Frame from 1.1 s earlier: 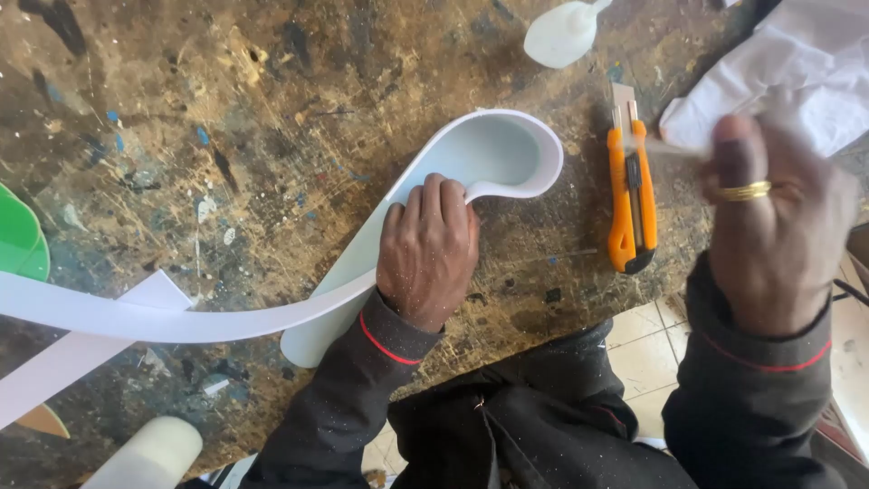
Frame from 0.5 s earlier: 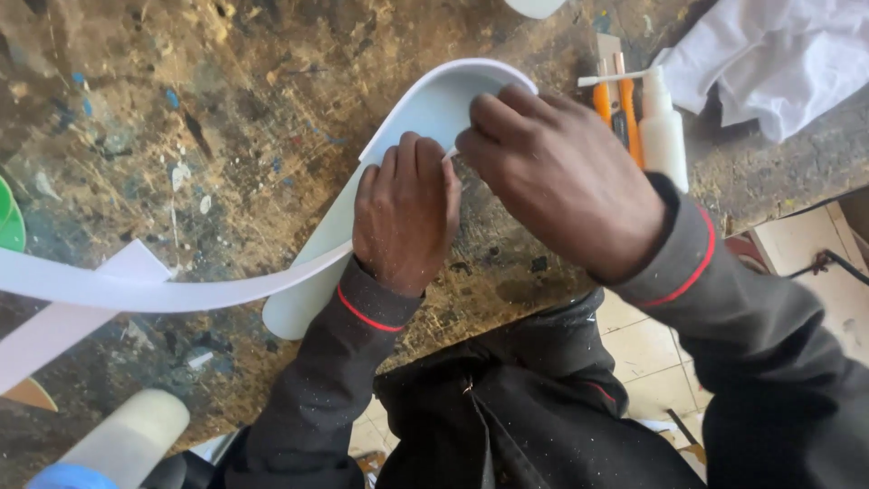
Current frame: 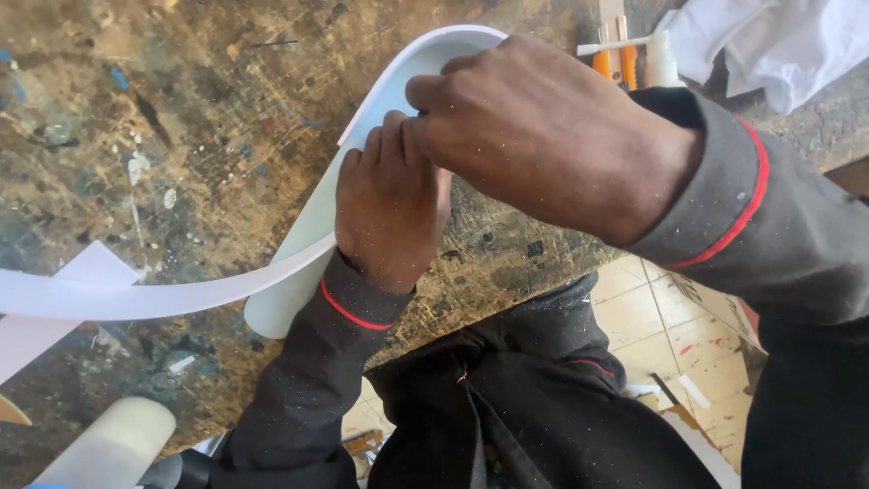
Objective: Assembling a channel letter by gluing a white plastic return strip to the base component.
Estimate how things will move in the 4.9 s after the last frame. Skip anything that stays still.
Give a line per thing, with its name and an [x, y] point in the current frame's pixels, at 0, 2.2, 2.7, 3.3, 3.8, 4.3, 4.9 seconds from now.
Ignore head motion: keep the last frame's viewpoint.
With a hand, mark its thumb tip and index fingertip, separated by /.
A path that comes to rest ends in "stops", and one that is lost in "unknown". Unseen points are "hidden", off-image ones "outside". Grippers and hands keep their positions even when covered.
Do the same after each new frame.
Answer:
long white plastic strip: [319, 250] [308, 242] [292, 258] [283, 281] stops
left hand: [436, 147]/[423, 139] [413, 131]/[404, 106] [399, 144]/[388, 168] [387, 175]/[375, 195] [378, 183]/[377, 192] [378, 181]/[376, 191] [379, 178]/[370, 194]
right hand: [459, 130]/[482, 158] [486, 110]/[478, 122] unknown

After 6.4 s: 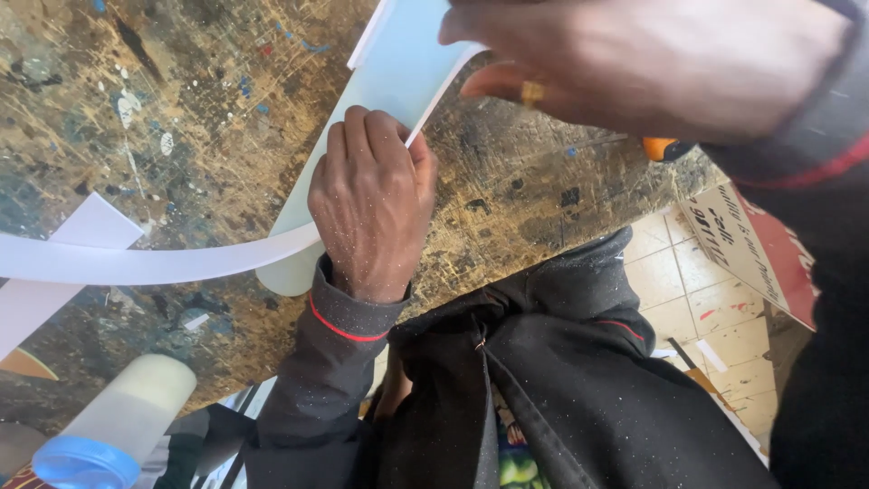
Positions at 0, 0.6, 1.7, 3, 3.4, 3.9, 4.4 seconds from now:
long white plastic strip: [301, 238] [303, 229] [316, 214] [320, 213] [322, 225] [318, 236] [317, 243]
left hand: [395, 129]/[392, 144] [405, 126]/[399, 146] [401, 124]/[408, 155] [403, 126]/[414, 161] [422, 131]/[417, 166] [420, 138]/[409, 157] [428, 138]/[408, 154]

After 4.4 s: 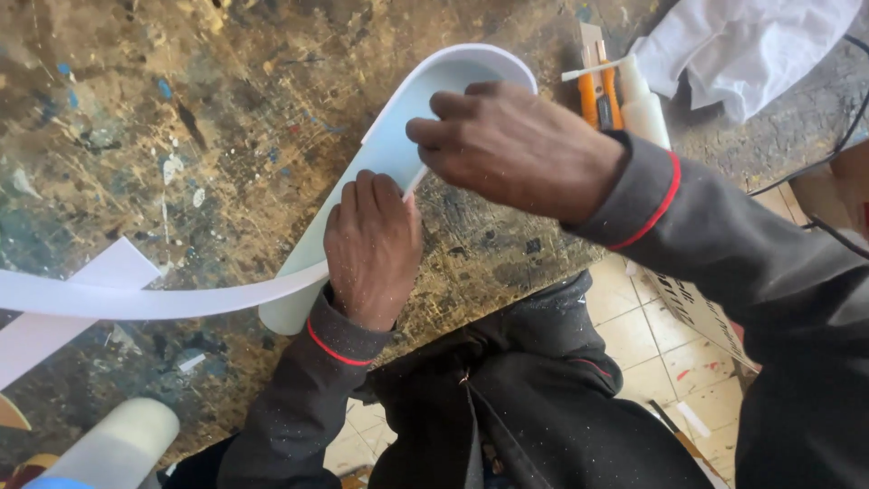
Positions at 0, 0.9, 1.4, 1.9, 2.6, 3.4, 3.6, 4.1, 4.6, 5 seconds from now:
long white plastic strip: [312, 274] [312, 271] [312, 275] [312, 272] [309, 275] [312, 274] [310, 272] [313, 264] [323, 251] [326, 252]
orange utility knife: [599, 98] [599, 98] [599, 98] [599, 98] [599, 98] [599, 98] [599, 98] [625, 63] [618, 98] [618, 98]
small white spray bottle with thin nozzle: [642, 109] [642, 109] [642, 109] [642, 109] [642, 109] [642, 109] [642, 109] [690, 72] [682, 95] [682, 95]
left hand: [407, 193]/[391, 205] [383, 189]/[389, 206] [399, 195]/[390, 208] [394, 196]/[390, 210] [393, 196]/[389, 212] [395, 189]/[392, 207] [394, 185]/[392, 208] [398, 177]/[398, 199] [417, 163]/[410, 183] [417, 170]/[409, 185]
right hand: [436, 159]/[468, 165] [447, 156]/[435, 142] [426, 158]/[452, 151] [425, 158]/[457, 152] [430, 159]/[443, 151] [504, 201]/[519, 166] [580, 195]/[583, 183] [620, 131]/[615, 105] [516, 130]/[528, 117] [437, 153]/[472, 171]

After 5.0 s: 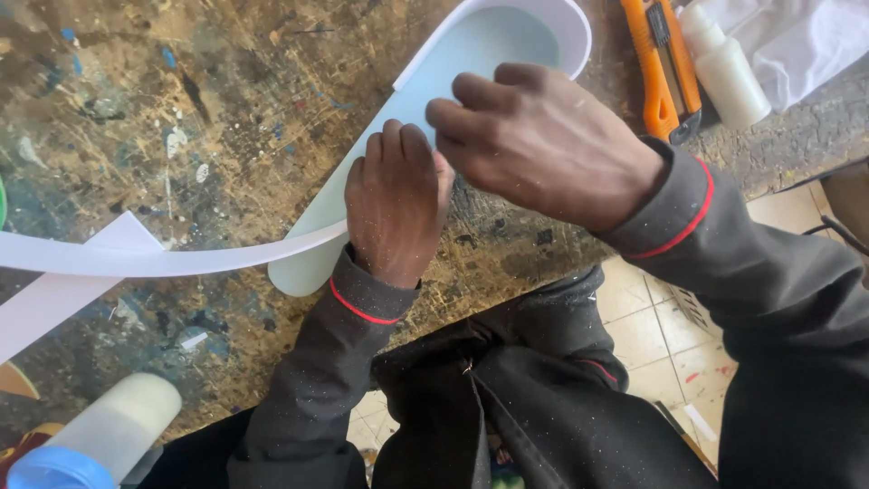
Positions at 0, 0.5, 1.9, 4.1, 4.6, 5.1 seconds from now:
white squeeze glue bottle: hidden hidden hidden hidden [442, 38] [347, 115]
long white plastic strip: [331, 232] [314, 242] [286, 289] [299, 285] [299, 270] [314, 272]
left hand: [430, 150]/[420, 165] [411, 168]/[398, 187] [377, 205]/[365, 225] [374, 204]/[370, 232] [362, 200]/[373, 230] [379, 204]/[386, 240]
right hand: [451, 131]/[488, 153] [446, 137]/[487, 170] [458, 133]/[489, 169] outside [414, 58]/[444, 15] [319, 135]/[331, 113]

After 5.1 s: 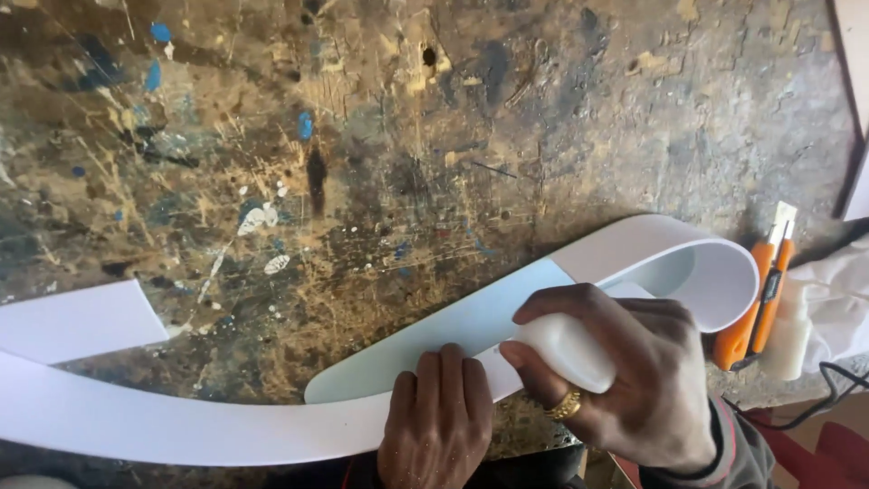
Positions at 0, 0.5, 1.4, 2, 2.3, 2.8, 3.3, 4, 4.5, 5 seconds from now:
white squeeze glue bottle: [563, 350] [541, 338] [721, 304] [789, 202] [811, 247] [797, 254] [797, 254] [797, 254] hidden hidden
long white plastic strip: [373, 421] [373, 423] [363, 424] [352, 435] [356, 465] [370, 446] [399, 400] [424, 394] [430, 398] [485, 380]
pale blue letter base: [496, 310] [496, 310] [496, 310] [496, 310] [496, 310] [530, 301] [577, 302] [606, 323] [625, 331] [639, 341]
left hand: [470, 360]/[468, 402] [476, 359]/[470, 388] [468, 357]/[456, 384] [465, 356]/[459, 387] [480, 372]/[463, 390] [477, 364]/[469, 384] [525, 341]/[513, 354] [540, 329]/[531, 336] [533, 330]/[529, 334] [482, 354]/[461, 363]
right hand: [510, 346]/[528, 323] [488, 339]/[507, 314] [665, 278]/[685, 260] [733, 196]/[810, 153] [757, 240]/outside [610, 447]/[626, 436] [788, 382]/[833, 360] [624, 353]/[641, 376] [594, 356]/[608, 375] [597, 350]/[606, 389]

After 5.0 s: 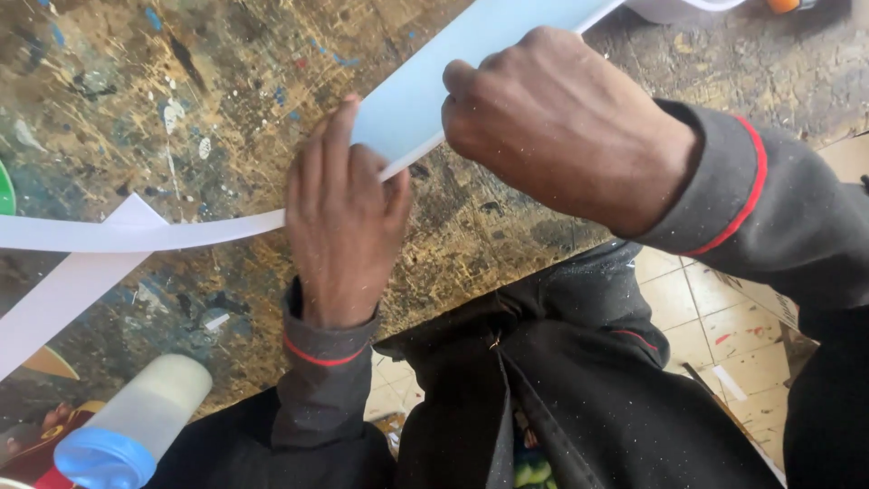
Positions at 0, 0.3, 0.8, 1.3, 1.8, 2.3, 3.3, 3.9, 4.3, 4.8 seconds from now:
white squeeze glue bottle: hidden hidden hidden hidden hidden hidden outside outside [455, 37] [458, 18]
long white plastic strip: [387, 174] [343, 194] [376, 182] [376, 184] [373, 181] [378, 179] [435, 156] [438, 153] stops
pale blue letter base: [468, 41] [437, 52] [437, 52] [437, 52] [437, 52] [437, 52] [488, 13] outside stops
left hand: [397, 161]/[375, 173] [345, 199]/[320, 197] [379, 170]/[365, 184] [372, 168]/[368, 183] [374, 168]/[360, 178] [377, 167]/[361, 176] [422, 152]/[398, 141] [423, 147]/[408, 148] [417, 140]/[404, 146] [414, 136]/[405, 146]
right hand: [485, 98]/[510, 136] [481, 100]/[507, 130] [481, 100]/[502, 123] [493, 92]/[510, 123] [486, 101]/[504, 123] [491, 96]/[516, 120] outside [493, 34]/[514, 14] [430, 67]/[447, 54] [434, 50]/[449, 39]

